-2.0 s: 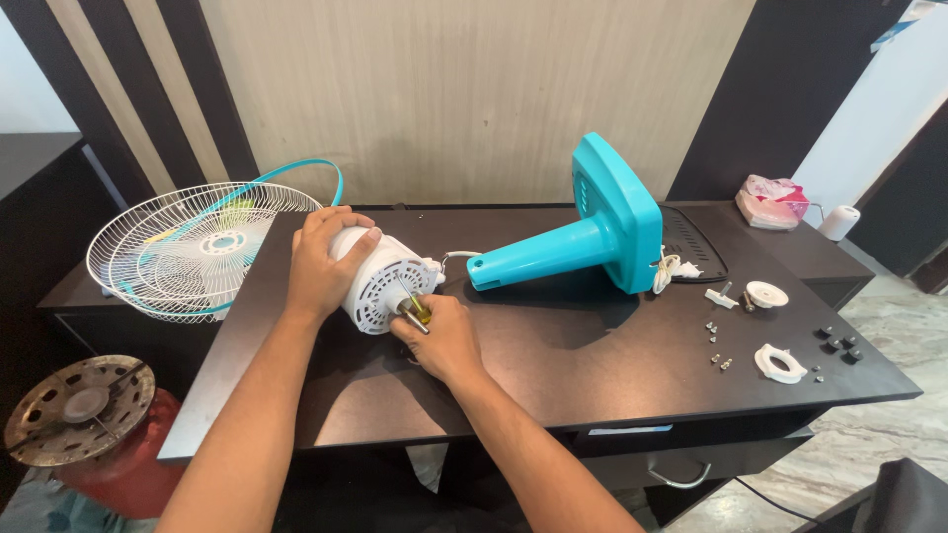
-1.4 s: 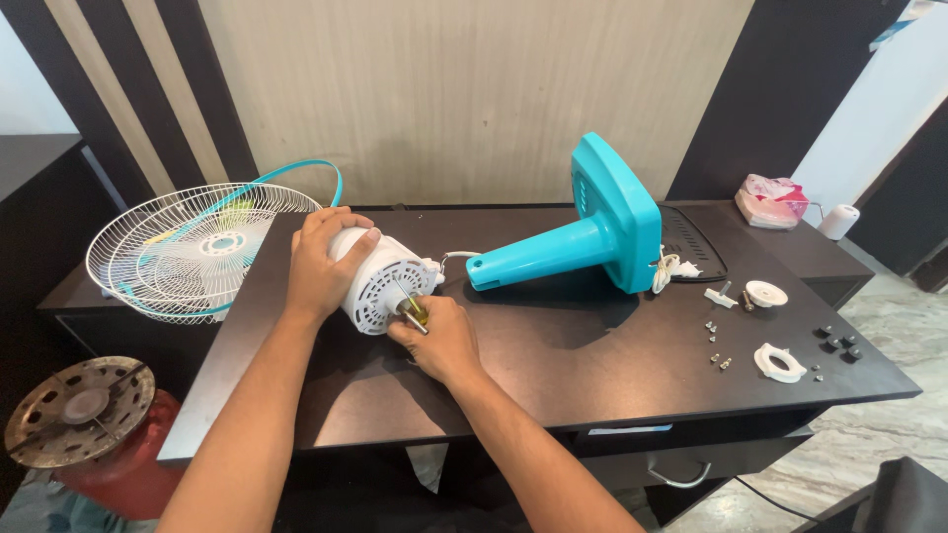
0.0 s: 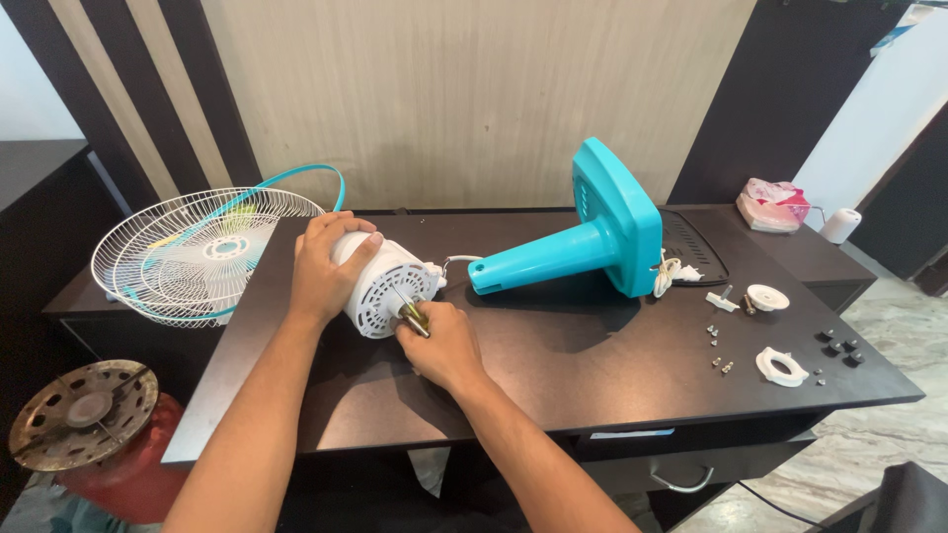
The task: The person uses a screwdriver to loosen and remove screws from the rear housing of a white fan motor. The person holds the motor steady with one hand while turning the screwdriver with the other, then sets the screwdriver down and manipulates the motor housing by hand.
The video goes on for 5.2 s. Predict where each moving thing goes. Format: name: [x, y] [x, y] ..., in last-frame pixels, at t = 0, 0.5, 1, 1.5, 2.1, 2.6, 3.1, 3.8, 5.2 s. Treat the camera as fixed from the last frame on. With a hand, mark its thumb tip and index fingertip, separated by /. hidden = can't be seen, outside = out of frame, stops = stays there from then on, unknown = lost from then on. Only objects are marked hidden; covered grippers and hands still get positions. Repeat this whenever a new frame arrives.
yellow-handled screwdriver: [413, 312] [415, 310] [415, 313] [417, 312] [415, 313] [415, 313] [414, 313] [416, 316] [623, 336]
right hand: [398, 323]/[399, 330] [395, 332]/[401, 326] [396, 330]/[403, 329] [397, 333]/[401, 328] [396, 331]/[402, 329] [396, 332]/[402, 330] [397, 330]/[403, 325] [397, 332]/[415, 304] [600, 341]/[604, 334]

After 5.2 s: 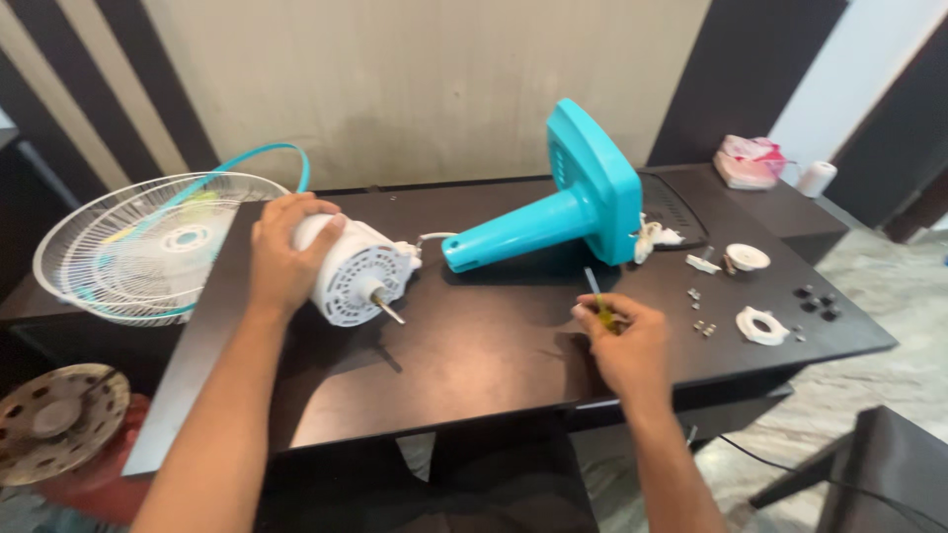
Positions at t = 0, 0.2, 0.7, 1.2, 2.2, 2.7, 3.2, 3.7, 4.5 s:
yellow-handled screwdriver: [603, 305] [702, 311] [748, 330] [744, 332] [625, 306] [413, 298] stops
left hand: [340, 226]/[331, 213] [337, 224]/[330, 212] [343, 221]/[336, 209] [344, 220]/[337, 209] [344, 223]/[335, 209] [344, 222]/[336, 211] [346, 221]/[337, 210] [346, 222]/[339, 211] [314, 205]/[308, 200]
right hand: [580, 312]/[584, 304] [676, 312]/[686, 306] [732, 332]/[741, 326] [728, 332]/[732, 321] [585, 287]/[591, 286] [393, 337]/[395, 303] [400, 342]/[400, 314] [394, 330]/[399, 318] [393, 325]/[399, 317]

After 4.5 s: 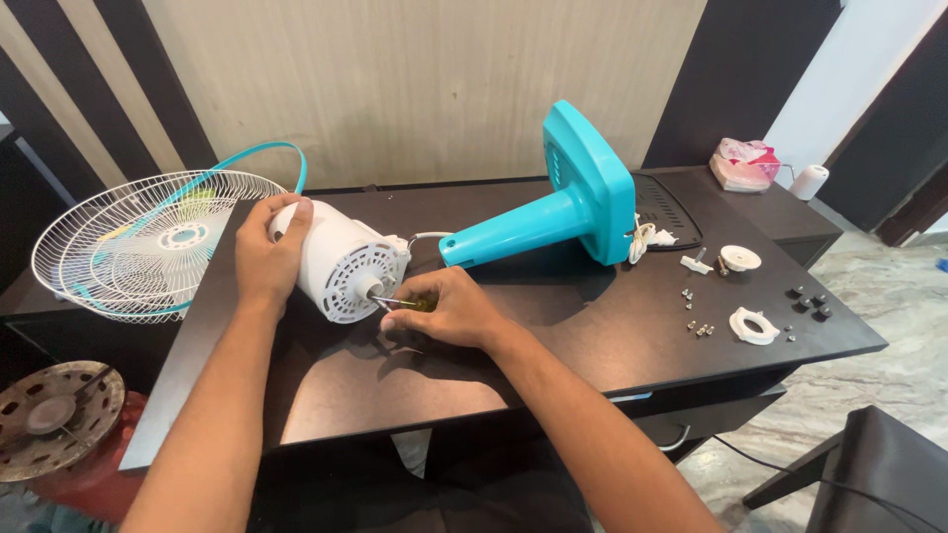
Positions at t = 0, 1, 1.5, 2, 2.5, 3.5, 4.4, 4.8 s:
yellow-handled screwdriver: [410, 302] [408, 297] [413, 292] [414, 292] [421, 313] [477, 311] stops
right hand: [385, 324]/[390, 316] [380, 315]/[392, 311] [383, 307]/[392, 298] [382, 309]/[391, 298] [398, 327]/[418, 317] [370, 293]/[405, 221] [383, 296]/[404, 235] [403, 255]/[406, 227]

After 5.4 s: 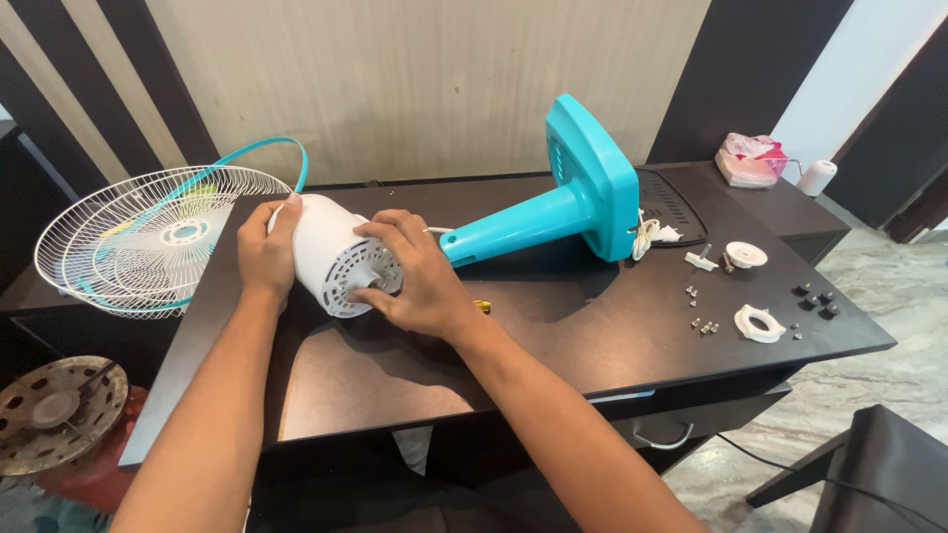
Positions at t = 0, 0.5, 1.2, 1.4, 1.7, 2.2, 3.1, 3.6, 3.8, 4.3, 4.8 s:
white fan motor: [339, 255] [338, 254] [338, 254] [339, 254] [338, 250] [348, 251] stops
yellow-handled screwdriver: [478, 306] [478, 306] [478, 306] [478, 306] [478, 306] [416, 309] [416, 254] [443, 219] [422, 209] [408, 192] [415, 177]
left hand: [292, 199]/[303, 207] [294, 199]/[303, 215] [309, 206]/[320, 204] [309, 207]/[318, 206] [302, 196]/[298, 204] [295, 195]/[297, 205] [331, 205]/[323, 201] [364, 276]/[360, 225] [362, 268]/[360, 222] [367, 268]/[352, 217] [367, 260]/[358, 217]
right hand: [351, 305]/[357, 232] [352, 300]/[360, 235] [339, 285]/[346, 240] [336, 276]/[344, 242] [328, 266]/[338, 237] [415, 327]/[411, 301] [409, 228]/[399, 196] [395, 220]/[402, 212] [376, 222]/[404, 207] [367, 209]/[384, 179] [382, 197]/[445, 126]

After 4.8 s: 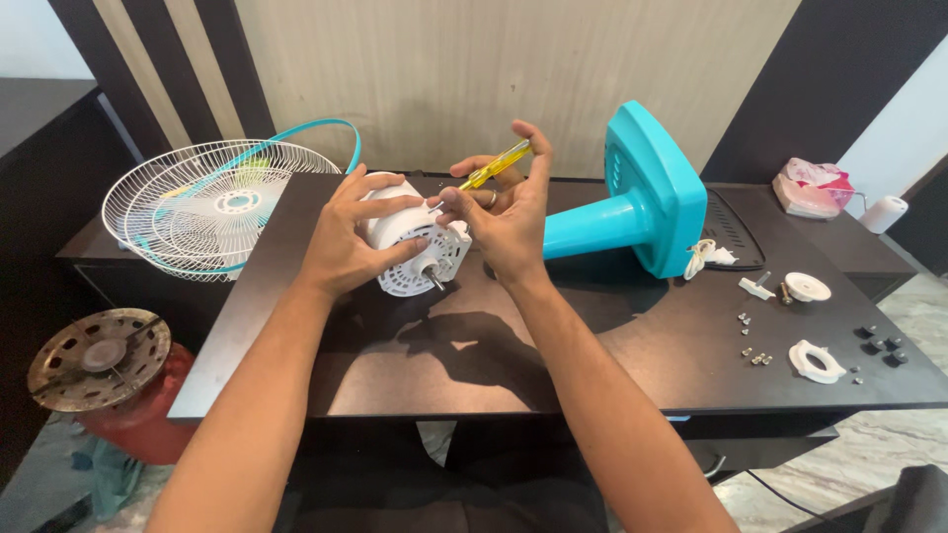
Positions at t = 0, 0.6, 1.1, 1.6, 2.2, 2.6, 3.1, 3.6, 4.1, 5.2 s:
yellow-handled screwdriver: [487, 170] [446, 182] [383, 189] [374, 187] [430, 243] [442, 236] [360, 169] [414, 208] [464, 245] [475, 260]
right hand: [449, 187]/[518, 121] [421, 201]/[460, 128] [391, 227]/[353, 150] [386, 230]/[351, 157] [413, 261]/[440, 251] [436, 238]/[456, 218] [373, 201]/[344, 146] [422, 241]/[399, 214] [442, 238]/[451, 227] [447, 248]/[452, 236]

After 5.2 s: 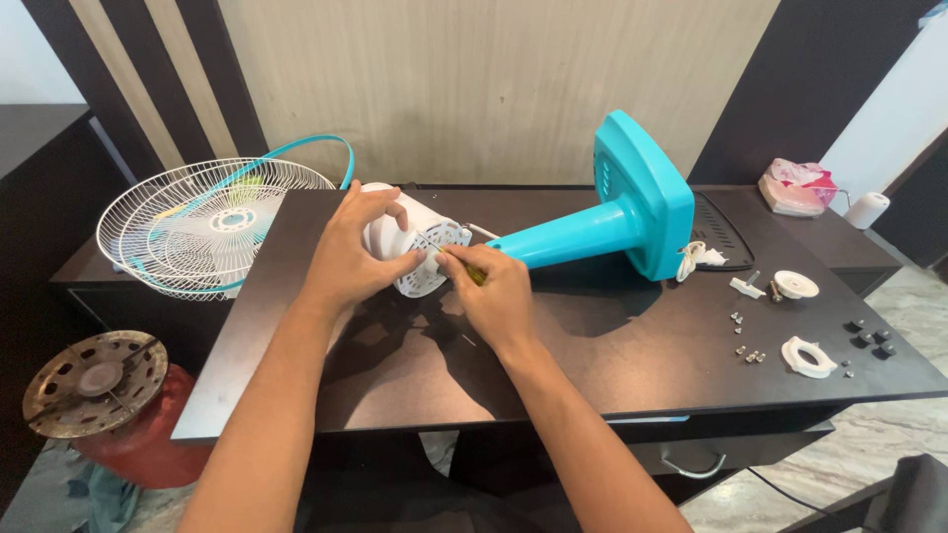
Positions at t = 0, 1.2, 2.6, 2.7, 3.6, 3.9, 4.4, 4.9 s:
yellow-handled screwdriver: [470, 269] hidden [445, 245] [442, 245] [450, 231] [443, 234] [461, 238] [492, 227]
left hand: [419, 255]/[402, 212] [414, 255]/[407, 234] [416, 257]/[408, 235] [415, 256]/[408, 234] [420, 254]/[405, 239] [421, 252]/[404, 242] [423, 250]/[406, 237] [399, 219]/[389, 200]
right hand: [441, 258]/[446, 247] [445, 235]/[440, 222] [441, 251]/[447, 252] [439, 249]/[448, 253] [437, 243]/[429, 214] [434, 238]/[432, 217] [435, 245]/[436, 214] [468, 220]/[463, 215]

